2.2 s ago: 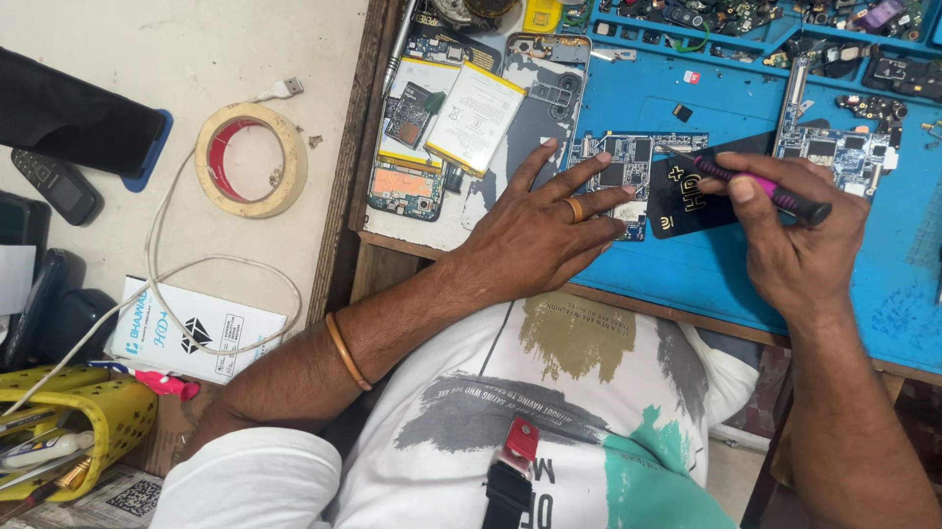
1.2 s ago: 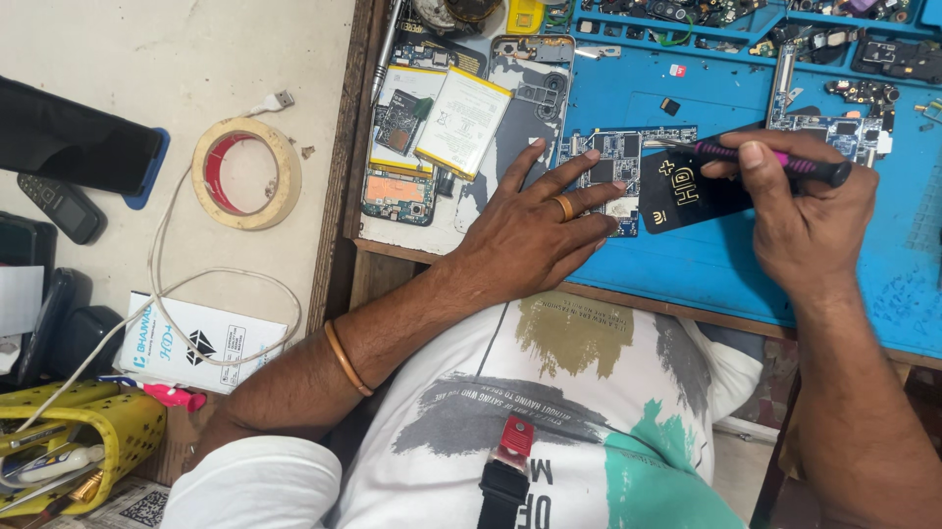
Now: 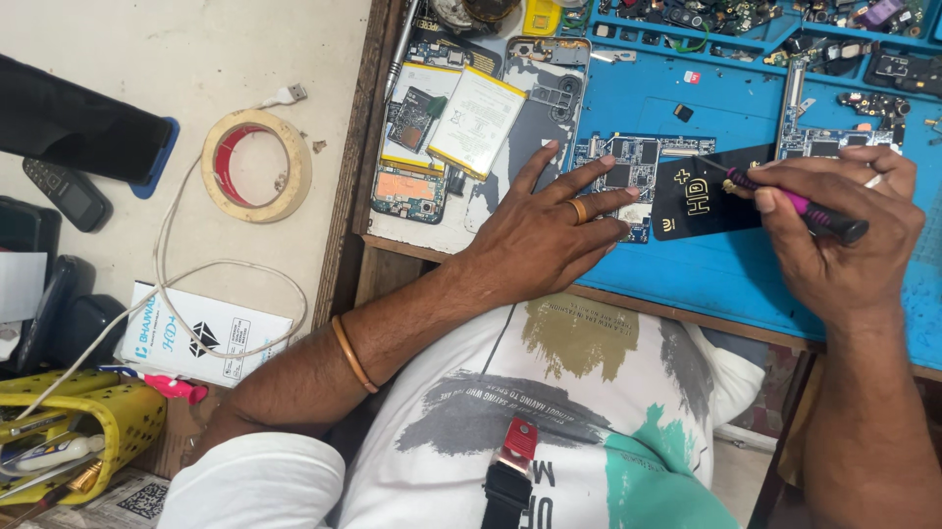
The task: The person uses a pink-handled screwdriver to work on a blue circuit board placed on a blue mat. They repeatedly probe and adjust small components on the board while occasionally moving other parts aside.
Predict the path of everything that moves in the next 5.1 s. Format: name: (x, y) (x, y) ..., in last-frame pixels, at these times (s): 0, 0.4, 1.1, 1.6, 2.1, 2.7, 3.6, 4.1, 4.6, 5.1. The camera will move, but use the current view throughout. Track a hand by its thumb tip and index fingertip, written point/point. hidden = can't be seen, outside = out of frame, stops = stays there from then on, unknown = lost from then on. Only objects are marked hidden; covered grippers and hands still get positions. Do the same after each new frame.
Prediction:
pink-handled screwdriver: (783, 198) (764, 208) (744, 211) (799, 196) (753, 200) (794, 197) (781, 199) (818, 197) (764, 193) (788, 203)
black HD+ card: (712, 194) (712, 194) (712, 194) (712, 194) (712, 194) (712, 194) (712, 194) (712, 194) (718, 189) (728, 225)
blue circuit board with silver strip: (829, 141) (829, 141) (829, 141) (829, 141) (829, 141) (829, 141) (829, 141) (829, 141) (829, 141) (859, 140)
right hand: (758, 193)/(759, 186) (738, 205)/(746, 198) (712, 206)/(718, 197) (775, 192)/(771, 189) (726, 192)/(729, 186) (769, 193)/(767, 184) (756, 193)/(747, 173) (790, 190)/(777, 177) (732, 195)/(734, 169) (766, 195)/(754, 193)

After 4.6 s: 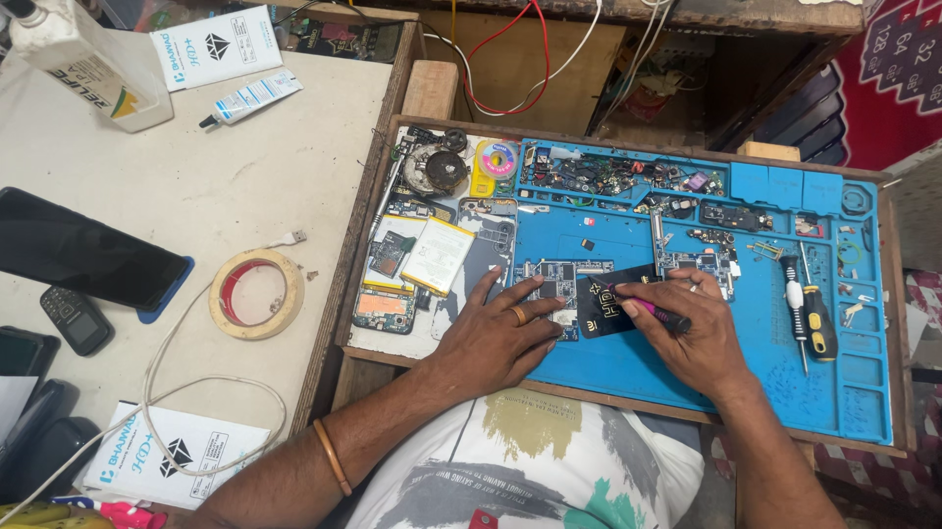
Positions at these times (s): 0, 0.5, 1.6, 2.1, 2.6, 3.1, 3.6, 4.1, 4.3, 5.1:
pink-handled screwdriver: (645, 306) (663, 312) (668, 322) (645, 309) (652, 306) (666, 306) (655, 313) (635, 315) stops
black HD+ card: (614, 304) (627, 330) (654, 350) stops
blue circuit board with silver strip: (690, 264) (697, 271) (699, 277) (708, 273) stops
right hand: (625, 309)/(622, 291) (647, 307)/(641, 308) (650, 313)/(653, 319) (627, 310)/(625, 300) (634, 305)/(629, 297) (644, 303)/(648, 305) (633, 307)/(637, 309) (615, 318)/(618, 312) (619, 326)/(617, 312) (625, 327)/(619, 312)

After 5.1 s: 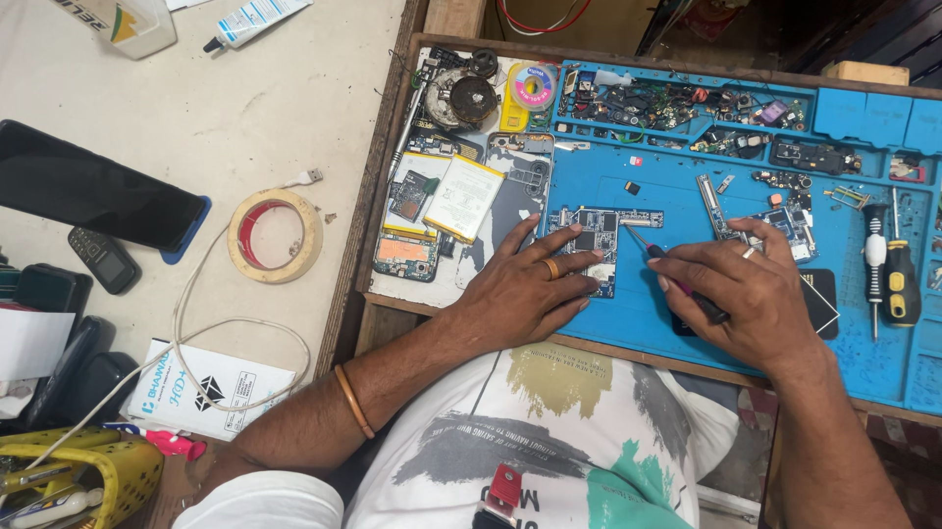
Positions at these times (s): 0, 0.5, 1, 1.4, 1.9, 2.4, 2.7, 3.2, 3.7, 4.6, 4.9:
pink-handled screwdriver: (679, 275) (704, 275) (683, 276) (682, 276) (713, 271) (709, 275) (692, 269) (698, 274) (715, 262) (692, 275) (685, 277)
blue L-shaped circuit board: (593, 244) (593, 244) (593, 244) (593, 244) (593, 244) (597, 246) (593, 242) (602, 246) (607, 249) (615, 252) (616, 254)
left hand: (580, 309)/(589, 291) (581, 309)/(590, 291) (581, 308)/(589, 291) (581, 310)/(590, 292) (580, 309)/(589, 291) (582, 308)/(591, 284) (586, 300)/(579, 235) (580, 304)/(583, 249) (581, 305)/(585, 256) stops
right hand: (664, 287)/(659, 270) (690, 283)/(687, 268) (669, 284)/(662, 269) (668, 286)/(662, 269) (695, 280)/(690, 260) (687, 278)/(684, 264) (670, 276)/(666, 263) (678, 273)/(675, 262) (689, 260)/(693, 249) (673, 276)/(666, 256) (660, 286)/(663, 265)

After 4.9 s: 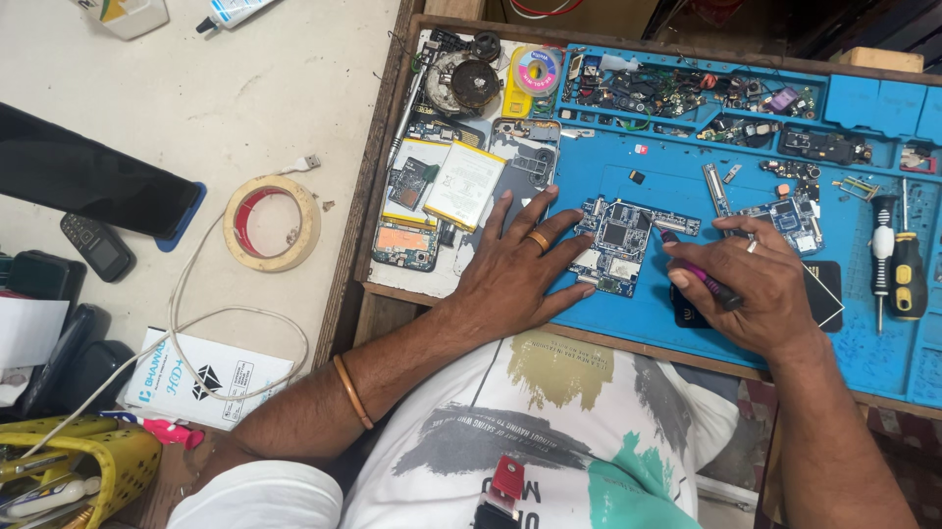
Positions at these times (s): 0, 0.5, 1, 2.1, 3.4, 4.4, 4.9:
pink-handled screwdriver: (693, 264) (693, 271) (718, 276) (734, 233) (693, 249) (694, 285) (703, 271)
right hand: (667, 274)/(671, 252) (672, 277)/(673, 266) (698, 266)/(697, 267) (715, 229)/(713, 219) (673, 252)/(670, 236) (670, 286)/(671, 276) (681, 270)/(677, 260)

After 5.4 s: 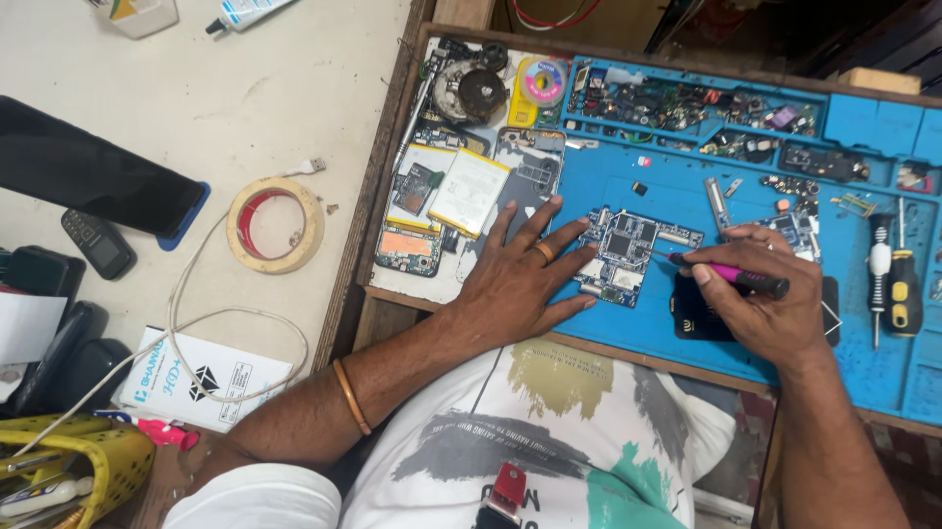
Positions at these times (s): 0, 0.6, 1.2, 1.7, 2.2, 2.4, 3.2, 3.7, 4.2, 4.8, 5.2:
pink-handled screwdriver: (715, 270) (708, 273) (706, 270) (691, 268) (708, 257) (691, 259) (674, 289) (707, 282) (707, 275) (687, 283) (681, 285)
right hand: (694, 268)/(692, 257) (685, 273)/(685, 264) (686, 271)/(684, 260) (670, 273)/(666, 253) (688, 257)/(683, 240) (673, 265)/(669, 245) (652, 289)/(652, 277) (682, 277)/(681, 274) (683, 273)/(680, 267) (658, 283)/(659, 267) (653, 284)/(654, 268)

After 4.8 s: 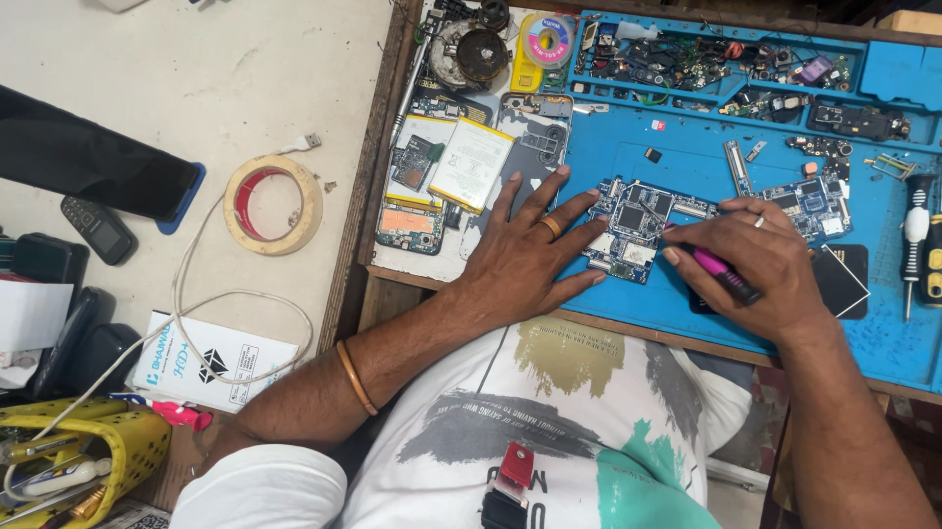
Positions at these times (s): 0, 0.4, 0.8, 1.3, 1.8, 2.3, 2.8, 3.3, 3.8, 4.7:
pink-handled screwdriver: (702, 256) (696, 258) (695, 258) (695, 258) (695, 259) (694, 259) (694, 258) (692, 258) (692, 264) (682, 262)
right hand: (671, 257)/(673, 240) (665, 257)/(667, 240) (662, 259)/(665, 239) (662, 258)/(664, 239) (661, 259)/(664, 240) (660, 259)/(663, 241) (660, 261)/(663, 243) (660, 260)/(663, 240) (656, 272)/(662, 243) (661, 267)/(658, 245)

